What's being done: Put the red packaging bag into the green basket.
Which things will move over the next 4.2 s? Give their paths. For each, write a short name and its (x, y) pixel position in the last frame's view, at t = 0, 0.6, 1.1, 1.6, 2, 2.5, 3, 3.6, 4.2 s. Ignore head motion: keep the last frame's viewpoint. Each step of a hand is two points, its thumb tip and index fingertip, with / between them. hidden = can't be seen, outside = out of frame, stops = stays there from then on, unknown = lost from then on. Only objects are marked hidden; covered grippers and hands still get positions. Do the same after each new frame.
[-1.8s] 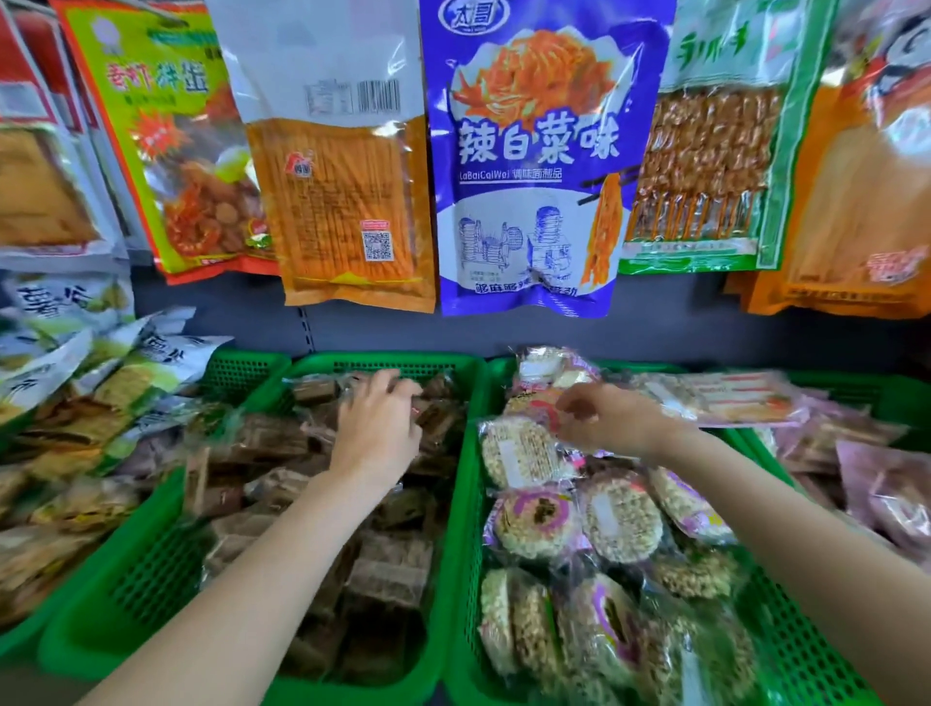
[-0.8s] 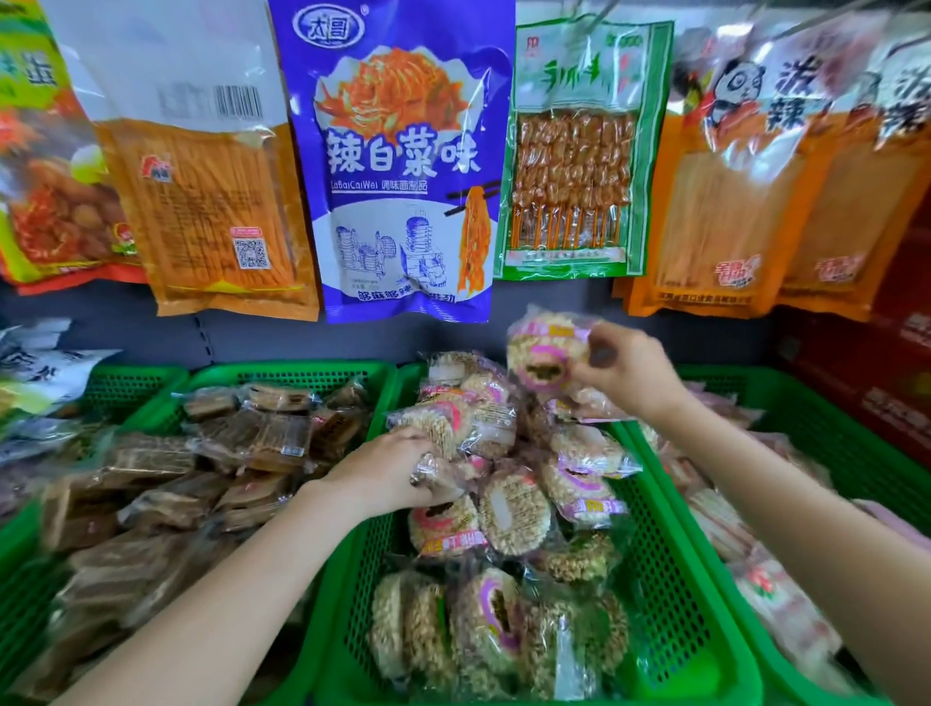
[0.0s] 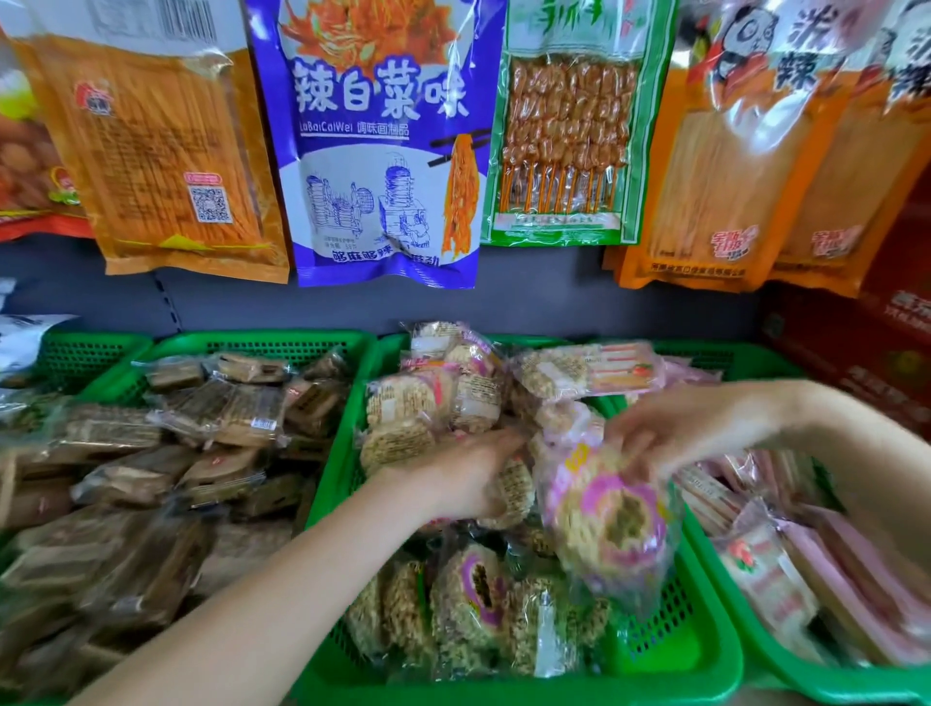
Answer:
round rice cake pack with purple label: (608, 517) (580, 607) stops
bunch of round rice cake packs: hidden (546, 376) (605, 387) (608, 341) (522, 321) (488, 360) (488, 360) (488, 360) hidden
small wrapped round rice cake: (506, 492) (506, 492) (506, 492) (506, 492) (506, 492) (497, 472) (568, 327) (543, 449) hidden
small rice cake pack with pink ring: (447, 438) (487, 456) (467, 384) (461, 383) (438, 384) (437, 377) (436, 377) (440, 380) (413, 395)
left hand: (498, 502)/(531, 430) (473, 472)/(483, 448) (462, 399)/(464, 362) (418, 404)/(449, 365) (446, 435)/(430, 359) (435, 446)/(426, 352) (430, 449)/(426, 356) (433, 455)/(433, 360) (428, 433)/(426, 420)
right hand: (627, 498)/(618, 482) (529, 498)/(525, 410) (613, 370)/(600, 347) (616, 329)/(617, 292) (536, 355)/(532, 314) (516, 494)/(487, 430) (561, 356)/(572, 332) (565, 475)/(562, 441) (491, 408)/(489, 366)

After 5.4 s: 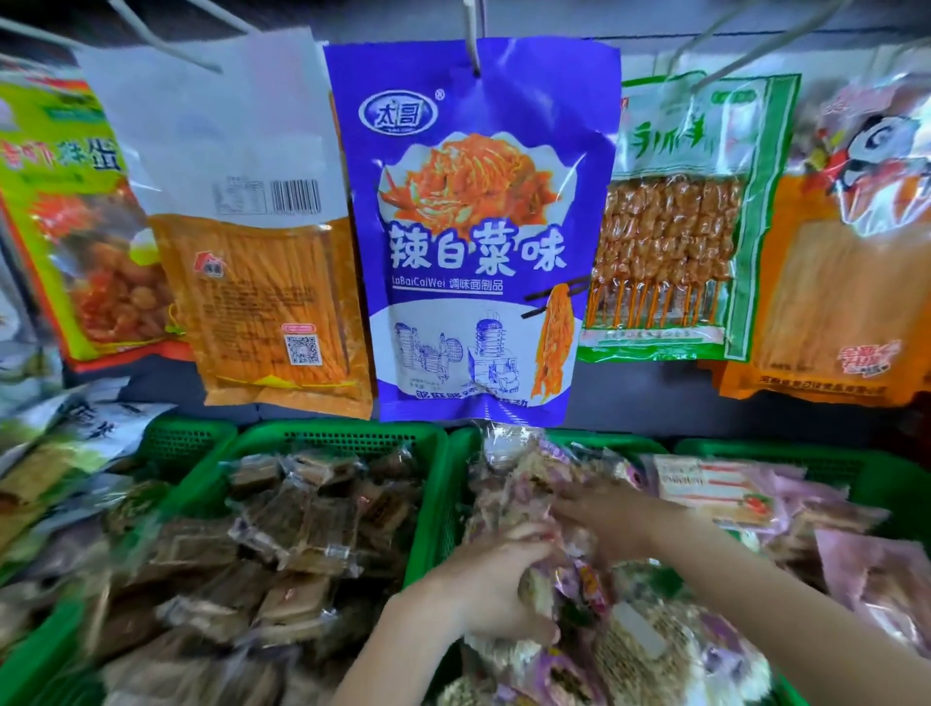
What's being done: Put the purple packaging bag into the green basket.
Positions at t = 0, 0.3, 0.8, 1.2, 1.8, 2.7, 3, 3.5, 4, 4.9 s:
clear-wrapped round rice cake: (535, 582) (534, 560) (522, 569) (568, 536) (569, 556) (563, 559) (562, 560) hidden hidden hidden
small rice cake pack with purple ring: hidden hidden hidden hidden hidden (667, 407) (564, 457) (495, 477) stops
small wrapped round rice cake: hidden hidden hidden hidden hidden (603, 490) (604, 490) (606, 490) (667, 442) hidden
white and red wafer packet: (713, 492) (713, 492) (713, 492) (699, 475) hidden hidden hidden hidden hidden hidden
left hand: (558, 625)/(567, 550) (570, 662)/(582, 601) (509, 564)/(531, 528) (546, 557)/(543, 506) (600, 533)/(567, 528) (548, 535)/(549, 519) (537, 554)/(540, 538) (584, 577)/(571, 512) (572, 528)/(561, 490) (137, 567)/(157, 522)
right hand: (584, 546)/(540, 495) (610, 614)/(559, 536) (570, 502)/(563, 494) (676, 470)/(689, 454) (628, 477)/(623, 440) (671, 425)/(707, 428) (570, 467)/(580, 467) (614, 503)/(616, 457) (678, 456)/(697, 441) (215, 549)/(219, 493)

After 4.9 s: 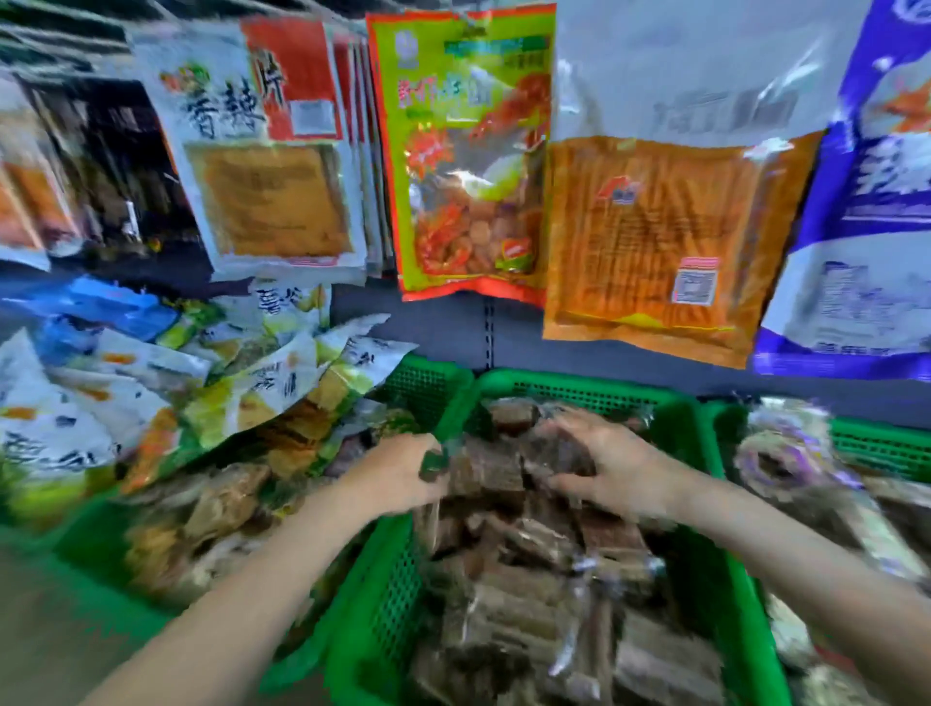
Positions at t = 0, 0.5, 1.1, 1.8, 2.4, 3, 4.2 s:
white and green chip bag with orange base: (255, 393) (255, 393) (255, 393) (257, 395) (276, 375) (247, 386) (232, 383)
left hand: (457, 481)/(455, 444) (486, 488)/(481, 465) (333, 539)/(347, 501) (237, 461)/(241, 387) (174, 406)/(181, 350) (279, 480)/(303, 429) (245, 418)/(255, 409)
right hand: (540, 476)/(528, 426) (579, 436)/(562, 381) (395, 479)/(352, 449) (256, 408)/(286, 400) (305, 489)/(322, 477) (292, 429)/(283, 394) (346, 444)/(327, 464)

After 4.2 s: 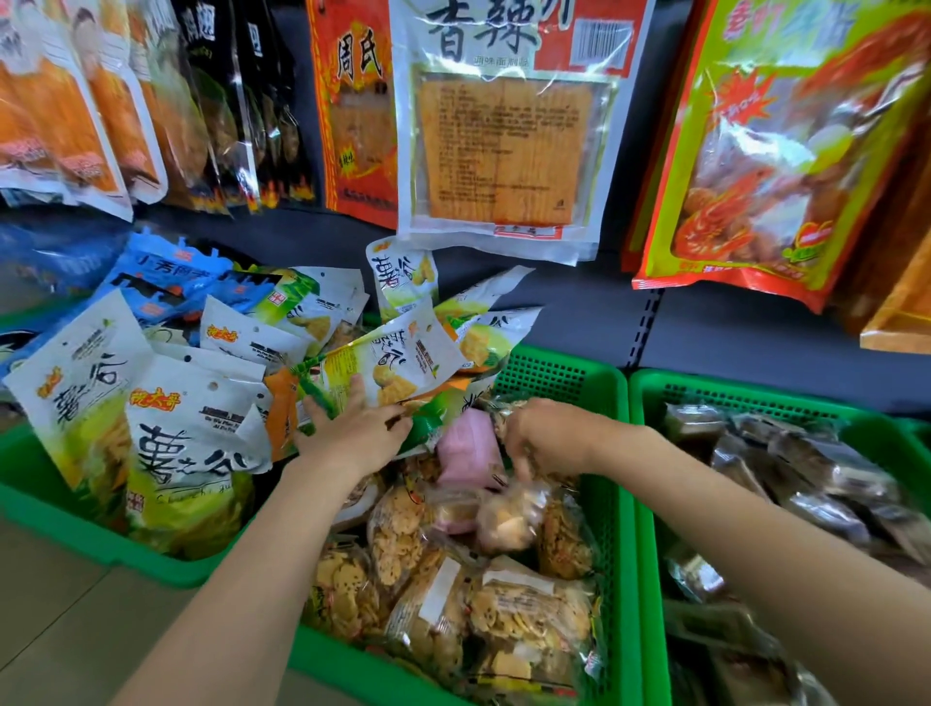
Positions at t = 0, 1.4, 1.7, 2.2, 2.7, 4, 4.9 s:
pink snack packet: (468, 451) (460, 443) (461, 450) (638, 374) outside outside hidden
left hand: (411, 415)/(404, 403) (387, 408)/(416, 395) (383, 406)/(409, 389) (423, 470)/(445, 435) (863, 482)/(876, 456) outside (450, 596)/(449, 519)
right hand: (542, 452)/(515, 474) (475, 550)/(438, 476) (501, 457)/(496, 440) (639, 415)/(648, 400) outside outside (475, 545)/(457, 493)

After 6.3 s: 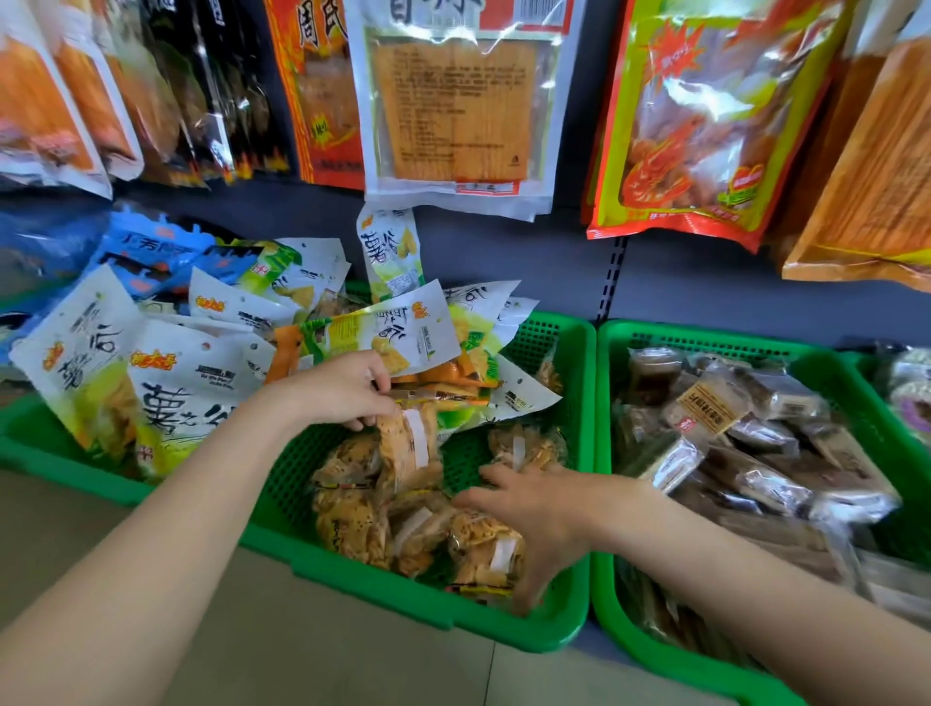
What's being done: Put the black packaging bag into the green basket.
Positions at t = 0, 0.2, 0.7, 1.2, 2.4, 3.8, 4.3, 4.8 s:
white and green chip bag: (189, 400) (189, 400) (189, 400) (189, 400) (199, 414) (202, 395) (247, 425) (203, 416)
clear pack of sesame crackers: (410, 444) (418, 420) (451, 455) (451, 455) hidden hidden hidden hidden
small clear pack of sesame crackers: (524, 448) (495, 462) (597, 340) (520, 332) (490, 335) hidden hidden hidden
clear pack of sesame crackers: hidden hidden hidden hidden (289, 295) (306, 316) (346, 324) (370, 424)
clear-wrapped brown cake bar: hidden hidden hidden hidden hidden (298, 376) (383, 381) (493, 378)
left hand: (403, 408)/(395, 394) (391, 404)/(387, 396) (399, 393)/(427, 384) (377, 378)/(392, 321) (223, 383)/(248, 339) (159, 320)/(199, 259) (265, 360)/(276, 362) (283, 348)/(313, 351)
right hand: (517, 599)/(449, 493) (497, 496)/(475, 424) (600, 350)/(620, 303) (500, 365)/(501, 315) (413, 327)/(426, 294) (320, 321)/(315, 304) (352, 326)/(361, 320) (393, 414)/(422, 406)

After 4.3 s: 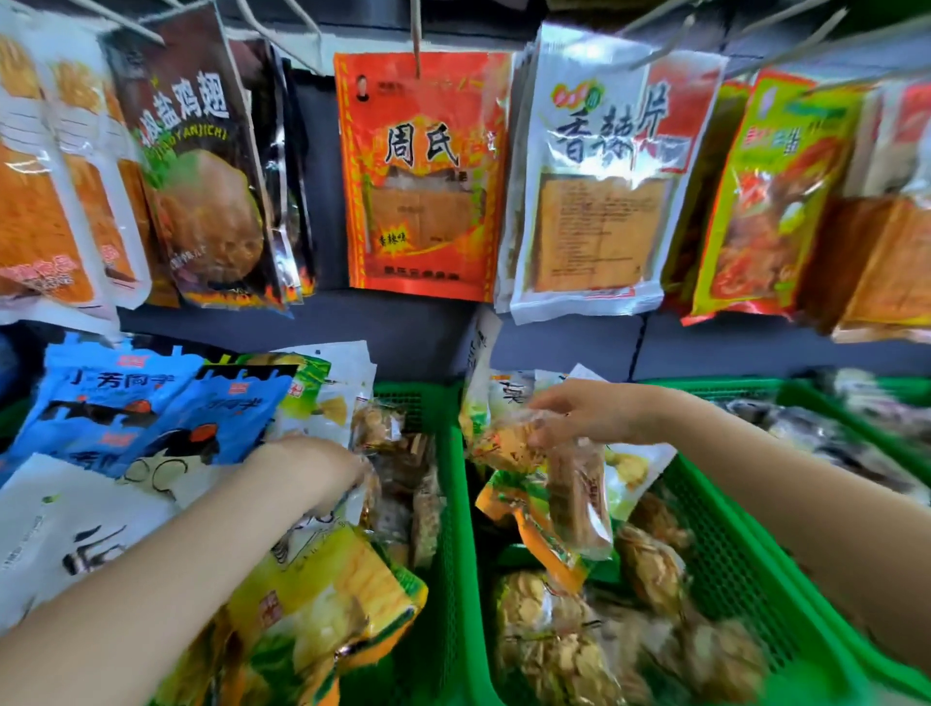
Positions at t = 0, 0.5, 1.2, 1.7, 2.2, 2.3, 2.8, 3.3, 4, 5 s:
white and green chip bag with orange base: (604, 473) (604, 473) (611, 460) (579, 464) (591, 447) stops
white and green chip bag: (320, 590) (356, 600) (384, 597) (403, 594) (352, 589) (350, 593) (360, 598) hidden hidden (412, 578)
clear pack of sesame crackers: (509, 444) (572, 549) (595, 574) (595, 574) (595, 574) (595, 574) (595, 574) (595, 574) hidden hidden
clear-wrapped brown cake bar: (579, 498) (673, 469) (785, 434) hidden hidden hidden hidden hidden hidden hidden
round rice cake pack with red-pink label: hidden hidden hidden hidden (421, 525) (422, 525) (450, 450) (798, 431) hidden hidden
left hand: (333, 500)/(329, 497) (435, 487)/(454, 480) (576, 497)/(599, 465) (412, 511)/(398, 478) (289, 525)/(282, 466) (294, 528)/(285, 480) (299, 522)/(308, 479) (695, 457)/(700, 449) (758, 441)/(767, 393) (347, 457)/(347, 410)
right hand: (525, 446)/(512, 436) (608, 532)/(617, 514) (799, 422)/(814, 441) (634, 398)/(605, 389) (414, 529)/(401, 482) (421, 512)/(402, 488) (450, 419)/(459, 379) (828, 405)/(851, 425) outside (367, 445)/(362, 414)

